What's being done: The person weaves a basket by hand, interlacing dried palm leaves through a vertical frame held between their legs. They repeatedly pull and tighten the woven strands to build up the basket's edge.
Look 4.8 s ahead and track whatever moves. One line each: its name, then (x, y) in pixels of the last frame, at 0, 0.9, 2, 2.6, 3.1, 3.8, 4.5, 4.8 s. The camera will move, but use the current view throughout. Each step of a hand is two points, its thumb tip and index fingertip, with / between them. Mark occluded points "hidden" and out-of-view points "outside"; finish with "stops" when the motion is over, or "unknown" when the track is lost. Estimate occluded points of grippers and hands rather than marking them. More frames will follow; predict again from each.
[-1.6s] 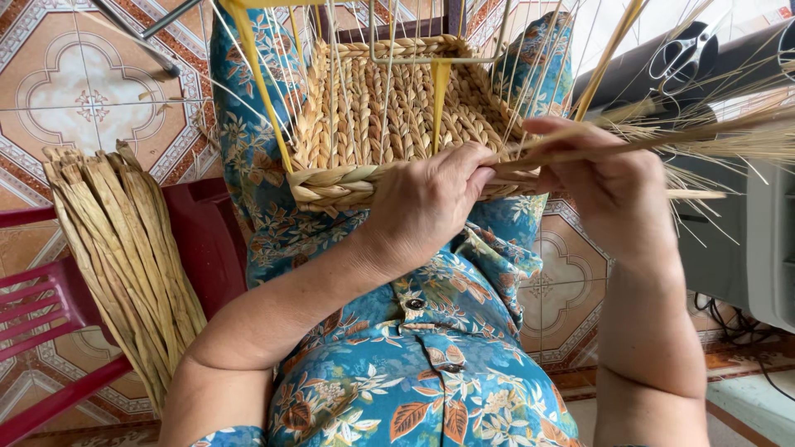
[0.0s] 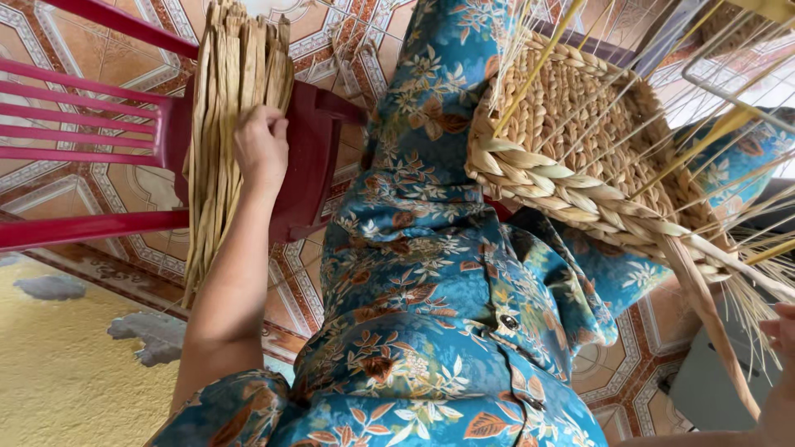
woven basket on yellow wire frame: (590, 143) (601, 138) (554, 116) (647, 142) (650, 154) (630, 149) stops
dried palm leaf strand: hidden (231, 89) (512, 222) (628, 267) (649, 277) (393, 293) (384, 309) (385, 301)
left hand: (286, 99)/(274, 89) (232, 91)/(224, 87) (495, 221)/(502, 202) (605, 278)/(612, 250) (638, 293)/(660, 265) (514, 423)/(494, 413) (505, 423)/(467, 417) (509, 421)/(474, 411)
right hand: (791, 316)/(777, 310) (690, 282)/(694, 277) outside unknown

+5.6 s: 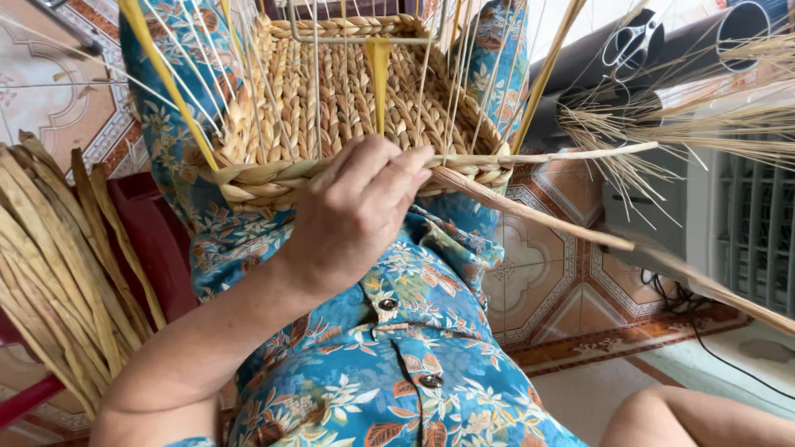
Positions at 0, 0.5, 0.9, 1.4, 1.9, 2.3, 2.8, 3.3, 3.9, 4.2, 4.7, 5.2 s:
dried palm leaf strand: (708, 286) (542, 209) (593, 191) (529, 167) (488, 181) (479, 188) (503, 211) (502, 211) (560, 201) (625, 80) (642, 55) (592, 162)
left hand: (426, 177)/(428, 148) (444, 178)/(447, 163) (428, 196)/(426, 198) (451, 159)/(440, 148) (466, 158)/(455, 151) (458, 152)/(457, 143) (488, 154)/(487, 149) (474, 149)/(478, 138) (487, 168)/(487, 146) (490, 155)/(475, 149) (472, 146)/(473, 138) (510, 174)/(523, 149)
right hand: (693, 240)/(702, 232) (492, 181)/(497, 166) (459, 179)/(462, 144) (480, 215)/(501, 193) (505, 165)/(507, 154) (506, 165)/(501, 161) (553, 159)/(561, 155) (528, 160)/(534, 147) (559, 219)/(575, 201) (572, 166)/(572, 162) (564, 147)/(549, 147) (555, 178)/(566, 159)

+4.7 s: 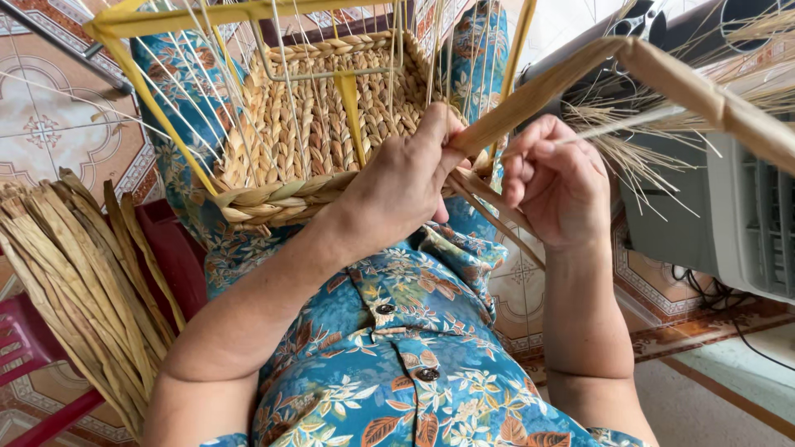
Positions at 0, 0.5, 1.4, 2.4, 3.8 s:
dried palm leaf strand: (609, 52) (572, 159) (528, 179) (510, 197) hidden
left hand: (456, 152)/(456, 145) (490, 177)/(500, 152) (493, 181)/(490, 149) (474, 138)/(468, 141) (507, 155)/(499, 131)
right hand: (543, 147)/(528, 148) (542, 177)/(551, 158) (552, 212)/(545, 182) (503, 130)/(487, 100) (497, 111)/(493, 108)

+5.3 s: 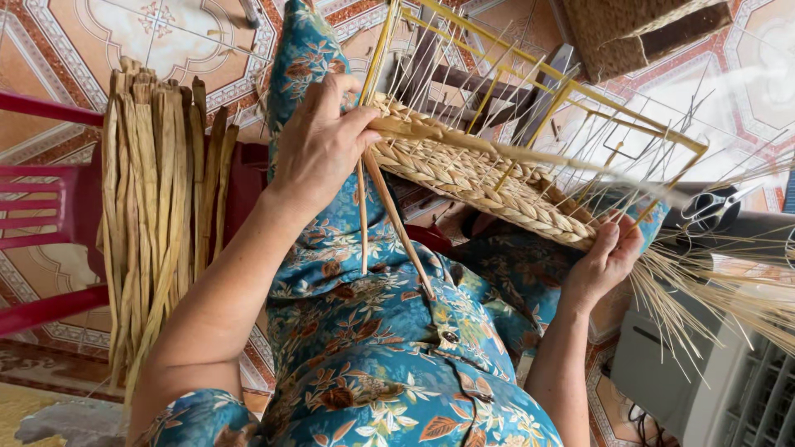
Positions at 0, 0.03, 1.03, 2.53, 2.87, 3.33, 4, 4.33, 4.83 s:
woven basket on yellow wire frame: (497, 161) (497, 163) (505, 155) (515, 164) (506, 160) (500, 161) (510, 162) stops
dried palm leaf strand: (509, 150) (509, 147) (492, 123) (411, 128) (415, 154) (415, 158) (398, 161) (433, 211) (430, 211)
left hand: (378, 137)/(372, 113) (379, 136)/(373, 115) (391, 105)/(391, 113) (394, 128)/(393, 127) (386, 109)/(396, 111) (388, 112)/(391, 114) (392, 119)/(390, 112) (409, 130)/(409, 127) (410, 125)/(412, 131)
right hand: (623, 214)/(631, 204) (624, 215)/(636, 204) (400, 133)/(390, 116) (419, 133)/(418, 128) (433, 175)/(443, 162) (422, 164)/(419, 158) (408, 133)/(404, 130) (423, 166)/(456, 132) (436, 169)/(443, 166)

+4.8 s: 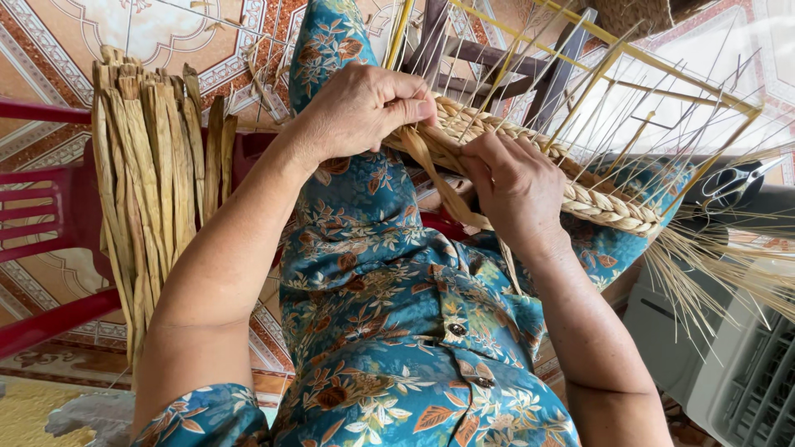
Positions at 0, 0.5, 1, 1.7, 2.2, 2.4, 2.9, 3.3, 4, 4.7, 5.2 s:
dried palm leaf strand: (455, 202) (434, 173) (597, 117) (497, 151) (489, 160) (493, 165) (475, 164) (464, 159) (496, 236) (585, 199) (506, 169)
left hand: (432, 112)/(433, 117) (436, 109)/(428, 102) (435, 122)/(432, 106) (444, 122)/(449, 125) (444, 105)/(451, 99) (448, 114)/(445, 97) (464, 149)/(463, 141) (459, 126)/(455, 118) (476, 131)/(471, 126) (491, 164)/(493, 147) (481, 153)/(480, 146)
right hand: (460, 157)/(468, 154) (437, 192)/(434, 172) (473, 144)/(464, 122) (484, 164)/(505, 135) (490, 177)/(505, 170) (459, 192)/(501, 165) (491, 157)/(500, 145) (478, 142)/(480, 118) (485, 161)/(495, 159) (523, 169)/(528, 155) (516, 156)/(513, 153)

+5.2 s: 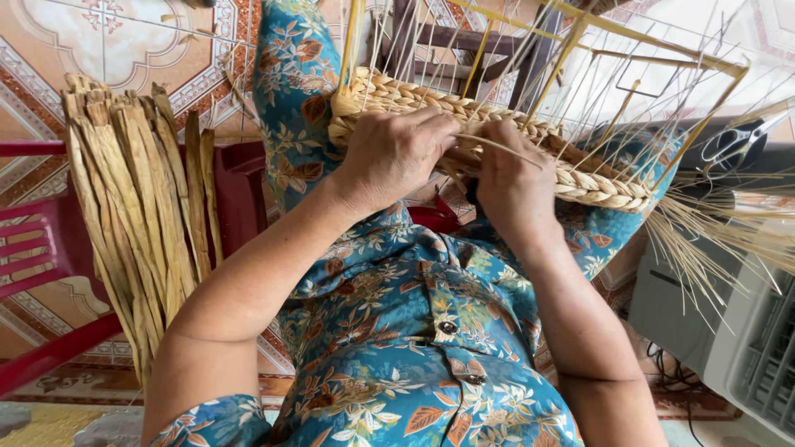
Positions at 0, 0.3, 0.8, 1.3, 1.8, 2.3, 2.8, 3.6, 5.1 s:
woven basket on yellow wire frame: (503, 124) (507, 125) (503, 129) (503, 127) (504, 129) (504, 135) (505, 130) (505, 134) (475, 117)
dried palm leaf strand: (478, 155) (476, 139) (571, 87) (546, 149) (508, 165) (557, 204) (486, 175) (508, 239) (496, 216)
left hand: (450, 141)/(448, 135) (450, 131)/(442, 127) (440, 139)/(448, 120) (454, 134)/(455, 132) (464, 120)/(470, 123) (471, 118)/(466, 119) (468, 143)/(466, 127) (481, 129)/(477, 137) (208, 184)/(191, 175)
right hand: (487, 141)/(484, 138) (482, 129)/(476, 131) (487, 121)/(476, 105) (497, 153)/(509, 126) (504, 165)/(522, 175) (464, 175)/(475, 162) (504, 138)/(502, 122) (493, 160)/(510, 168) (587, 173)/(589, 169)

